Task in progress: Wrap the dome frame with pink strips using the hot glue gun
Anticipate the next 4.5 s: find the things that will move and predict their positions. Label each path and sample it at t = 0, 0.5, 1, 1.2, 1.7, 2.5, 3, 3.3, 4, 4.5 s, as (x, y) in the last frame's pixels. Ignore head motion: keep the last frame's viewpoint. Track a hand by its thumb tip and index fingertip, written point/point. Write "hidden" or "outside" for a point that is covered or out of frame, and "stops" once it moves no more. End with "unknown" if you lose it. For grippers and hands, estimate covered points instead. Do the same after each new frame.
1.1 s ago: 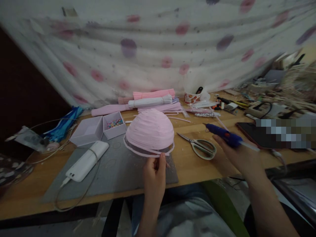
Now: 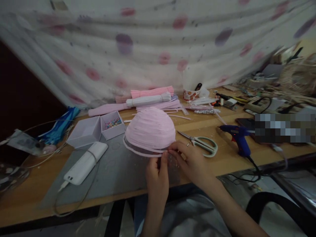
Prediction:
left hand: (165, 151)/(169, 159) (166, 151)/(169, 158) (158, 150)/(161, 162) (160, 151)/(163, 162) (160, 152)/(162, 164) (156, 151)/(154, 154) (156, 149)/(153, 150) (155, 147)/(152, 152) (150, 150)/(147, 155) (148, 150)/(145, 157)
right hand: (172, 150)/(168, 155) (173, 146)/(169, 150) (170, 146)/(169, 148) (165, 150)/(164, 155) (167, 147)/(166, 151) (160, 148)/(159, 152) (160, 149)/(158, 152) (171, 144)/(170, 143) (162, 149)/(159, 155) (167, 152)/(169, 162)

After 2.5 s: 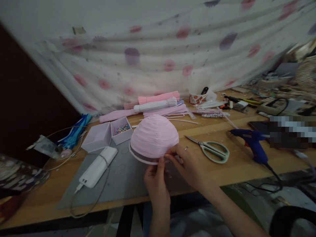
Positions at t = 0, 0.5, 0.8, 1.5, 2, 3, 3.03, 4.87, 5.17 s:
left hand: (164, 155)/(162, 159) (164, 154)/(161, 155) (164, 152)/(160, 157) (159, 155)/(155, 160) (156, 154)/(153, 161) (155, 154)/(152, 160) (155, 154)/(152, 160) (154, 155)/(151, 160) (157, 154)/(155, 162)
right hand: (168, 153)/(167, 157) (168, 154)/(166, 157) (179, 149)/(178, 148) (170, 153)/(167, 160) (176, 157)/(177, 167) (210, 138)/(206, 140) (206, 138)/(203, 140) (193, 153)/(191, 157) (167, 181)/(164, 169)

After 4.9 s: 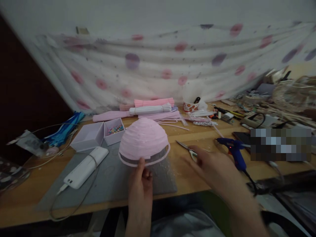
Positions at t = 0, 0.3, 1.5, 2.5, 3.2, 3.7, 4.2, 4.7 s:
left hand: (145, 157)/(142, 162) (148, 156)/(146, 163) (149, 158)/(147, 162) (144, 159)/(142, 160) (150, 161)/(151, 159) (151, 166)/(144, 161) (141, 161)/(140, 161) (141, 164)/(139, 160)
right hand: (181, 157)/(180, 161) (156, 184)/(154, 172) (163, 194)/(170, 209) unknown

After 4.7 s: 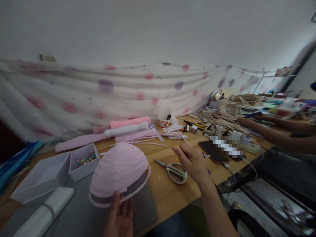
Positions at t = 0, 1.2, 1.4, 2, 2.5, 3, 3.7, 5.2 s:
pink strip-wrapped dome frame: (120, 172) (124, 170) (123, 170) (121, 167) (121, 163) (122, 160) stops
blue hot glue gun: (199, 159) (199, 159) (199, 159) hidden hidden (175, 175) (167, 171) hidden
left hand: (116, 198)/(114, 193) (129, 189)/(124, 188) (130, 190)/(125, 189) (123, 185)/(118, 188) (125, 179)/(120, 183) (128, 172)/(121, 175) (127, 171)/(119, 173) (125, 172)/(119, 177)
right hand: (174, 147)/(181, 162) (137, 191)/(132, 192) (136, 190)/(131, 191) unknown

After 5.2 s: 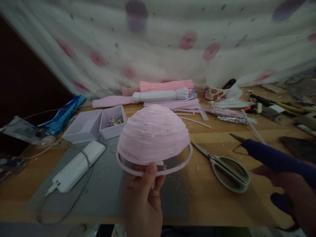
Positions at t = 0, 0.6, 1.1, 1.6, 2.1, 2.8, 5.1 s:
pink strip-wrapped dome frame: (154, 138) (155, 143) (155, 148) (153, 146) (153, 146) (151, 144) (146, 152)
left hand: (157, 162)/(146, 161) (160, 171)/(150, 175) (162, 175)/(150, 178) (159, 177)/(148, 173) (159, 186)/(147, 171) (152, 197)/(148, 192) unknown

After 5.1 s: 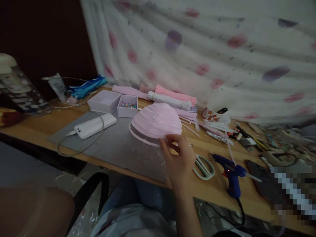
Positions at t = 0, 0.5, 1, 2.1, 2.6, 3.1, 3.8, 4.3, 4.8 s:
pink strip-wrapped dome frame: (156, 124) (156, 126) (157, 126) (157, 129) (158, 130) (158, 129) (159, 131) stops
right hand: (163, 139)/(165, 138) (163, 140)/(164, 140) (163, 141)/(165, 141) (160, 150)/(163, 147) (162, 149)/(164, 146) (163, 149)/(167, 144) (165, 150)/(167, 147) stops

